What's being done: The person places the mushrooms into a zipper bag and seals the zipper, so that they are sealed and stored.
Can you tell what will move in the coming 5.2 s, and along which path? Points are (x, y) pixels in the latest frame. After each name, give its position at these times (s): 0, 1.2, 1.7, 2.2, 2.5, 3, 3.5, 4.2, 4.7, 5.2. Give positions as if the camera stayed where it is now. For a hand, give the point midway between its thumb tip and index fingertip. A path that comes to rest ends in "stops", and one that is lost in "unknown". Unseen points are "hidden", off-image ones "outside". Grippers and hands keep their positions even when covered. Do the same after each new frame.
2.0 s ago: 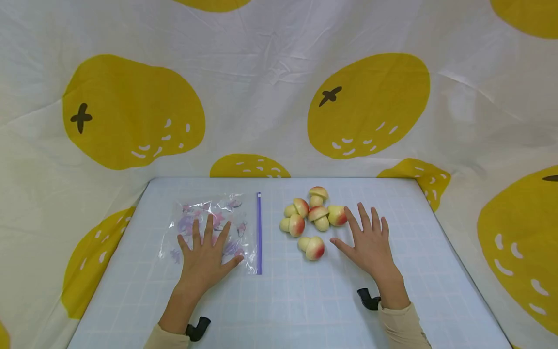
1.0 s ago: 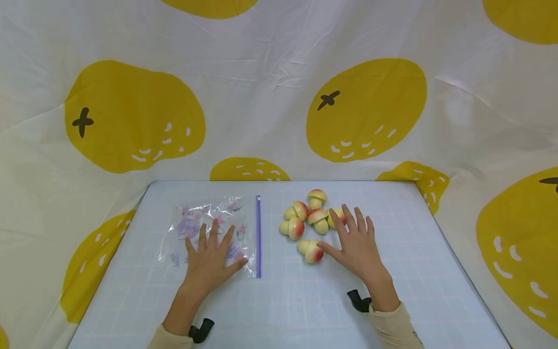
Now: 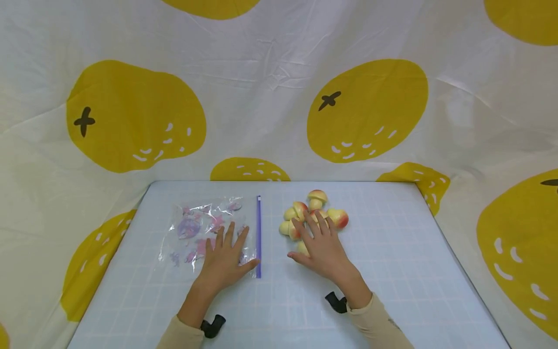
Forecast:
left hand: (251, 247) (253, 256) (259, 257) (253, 251) (251, 247) (247, 251) (246, 252) (243, 247) stops
right hand: (291, 239) (266, 267) (265, 266) (266, 265) (266, 266) (265, 260) (264, 257) stops

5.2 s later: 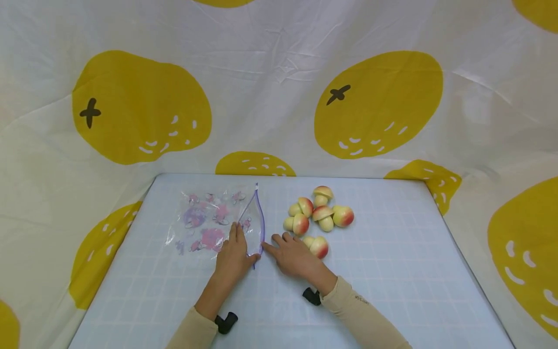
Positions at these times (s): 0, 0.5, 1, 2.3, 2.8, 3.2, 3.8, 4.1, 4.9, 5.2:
yellow and red toy mushroom: (342, 216) (342, 216) (342, 216) (342, 216) (342, 215) (342, 215) (344, 209) (334, 207) (292, 203) (275, 206)
right hand: (267, 252) (275, 242) (290, 232) (346, 208) (346, 212) (348, 212) (349, 208) (339, 206) (294, 203) (277, 205)

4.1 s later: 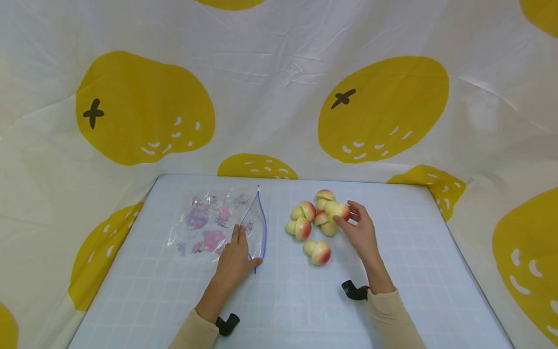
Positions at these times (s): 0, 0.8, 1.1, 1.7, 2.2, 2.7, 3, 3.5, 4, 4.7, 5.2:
yellow and red toy mushroom: (337, 211) (295, 206) (278, 209) (265, 221) (261, 227) (255, 222) (246, 217) stops
right hand: (342, 210) (297, 206) (280, 208) (265, 219) (261, 224) (260, 221) (259, 221) (261, 223) (270, 222) (302, 220) (327, 230)

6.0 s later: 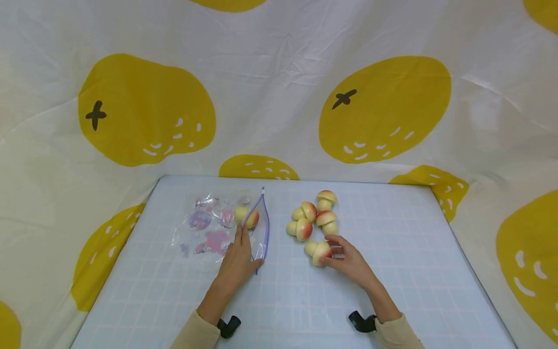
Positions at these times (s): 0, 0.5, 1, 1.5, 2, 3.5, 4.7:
yellow and red toy mushroom: (318, 252) (319, 252) (318, 248) (307, 236) (280, 224) (251, 216) (244, 213)
right hand: (323, 251) (322, 251) (322, 248) (311, 238) (283, 226) (260, 221) (270, 221)

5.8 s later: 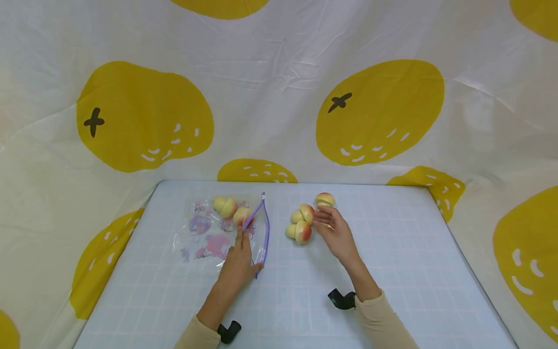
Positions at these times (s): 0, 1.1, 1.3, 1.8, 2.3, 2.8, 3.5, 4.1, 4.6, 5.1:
yellow and red toy mushroom: (326, 225) (326, 225) (325, 225) (326, 225) (328, 224) (320, 219) (281, 216) (264, 225) (261, 227) (258, 221)
right hand: (316, 216) (331, 220) (330, 222) (329, 223) (332, 223) (324, 219) (284, 216) (265, 223) (263, 224) (262, 219)

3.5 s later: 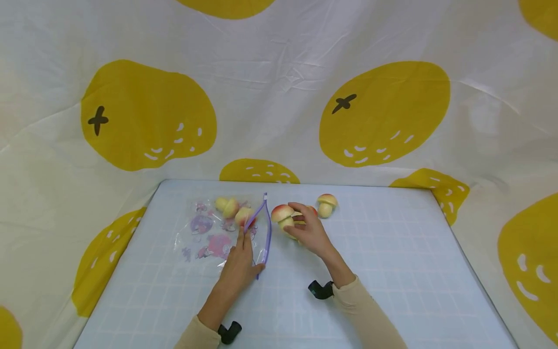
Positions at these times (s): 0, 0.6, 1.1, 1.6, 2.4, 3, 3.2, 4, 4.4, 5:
yellow and red toy mushroom: (283, 217) (266, 225) (262, 227) (260, 221) (250, 216) stops
right hand: (287, 217) (267, 223) (265, 224) (264, 219) (263, 220) (275, 221) (281, 220) (320, 207) (334, 194) (331, 197)

